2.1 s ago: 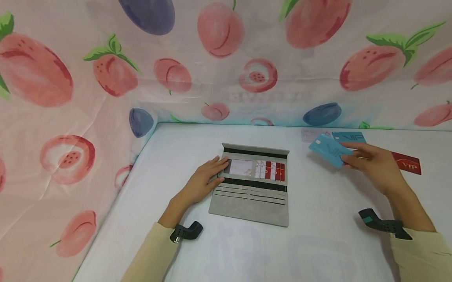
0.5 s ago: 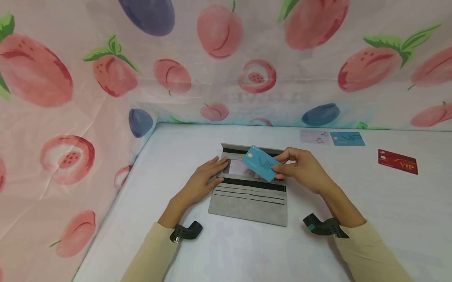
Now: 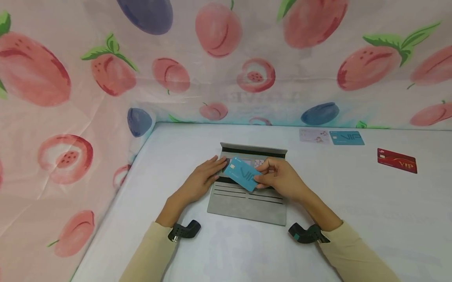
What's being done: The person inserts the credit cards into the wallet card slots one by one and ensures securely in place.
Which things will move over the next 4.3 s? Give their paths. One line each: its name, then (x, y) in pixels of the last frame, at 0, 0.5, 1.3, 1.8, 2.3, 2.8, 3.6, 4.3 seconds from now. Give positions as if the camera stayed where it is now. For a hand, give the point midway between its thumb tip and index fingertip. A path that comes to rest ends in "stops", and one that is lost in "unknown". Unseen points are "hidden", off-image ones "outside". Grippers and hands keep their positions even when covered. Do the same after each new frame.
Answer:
light blue VIP card: (243, 175) (237, 180) (234, 184) (232, 187) (230, 191) stops
right hand: (257, 176) (251, 182) (248, 183) (243, 184) (242, 189) (241, 192) stops

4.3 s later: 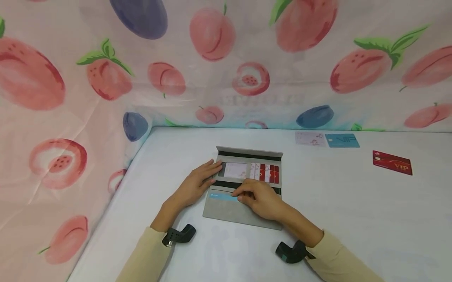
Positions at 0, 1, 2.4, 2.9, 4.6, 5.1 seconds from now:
right hand: (236, 197) (236, 197) (294, 159) (350, 147) (398, 160) (403, 160)

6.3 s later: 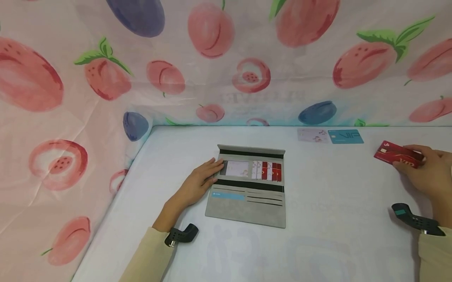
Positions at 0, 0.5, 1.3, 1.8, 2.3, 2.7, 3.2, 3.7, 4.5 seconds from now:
red VIP card: (398, 155) (394, 157) (360, 133) (322, 146) (291, 164) (273, 179) (269, 186) (267, 189) (266, 193)
right hand: (409, 154) (412, 151) (376, 131) (338, 145) (305, 166) (287, 180) (283, 187) (281, 190) (277, 191)

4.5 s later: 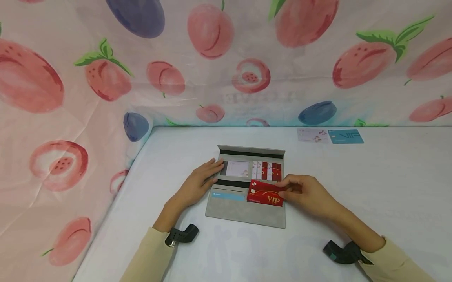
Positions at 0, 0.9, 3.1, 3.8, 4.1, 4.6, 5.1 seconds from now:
red VIP card: (266, 193) (264, 196) (263, 201) stops
right hand: (277, 192) (276, 194) (273, 201) (272, 201) (273, 202) (271, 204) (267, 217)

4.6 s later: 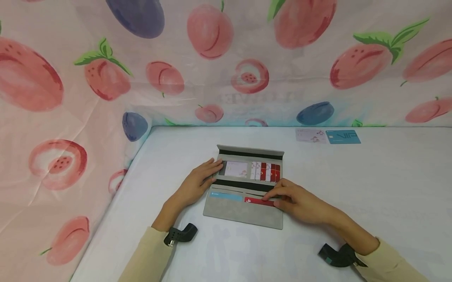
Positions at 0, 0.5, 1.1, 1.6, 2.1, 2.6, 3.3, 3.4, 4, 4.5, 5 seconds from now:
right hand: (269, 203) (266, 216) (266, 213) (274, 196) (310, 147) (337, 134) (350, 135) (349, 136) (348, 142) (351, 147) (356, 145)

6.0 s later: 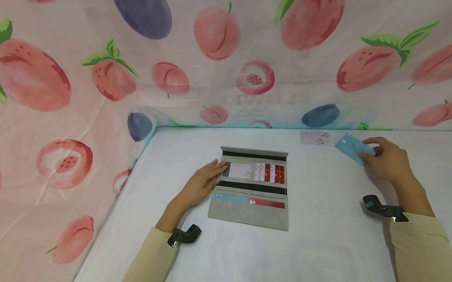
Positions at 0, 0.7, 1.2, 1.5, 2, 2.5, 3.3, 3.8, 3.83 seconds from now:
light blue VIP card: (355, 149) (341, 137) (319, 138) (308, 137) (270, 141) (245, 163) (236, 176) (235, 179) (235, 180)
right hand: (364, 147) (353, 137) (335, 136) (319, 135) (284, 139) (258, 162) (247, 174) (246, 178) (245, 179)

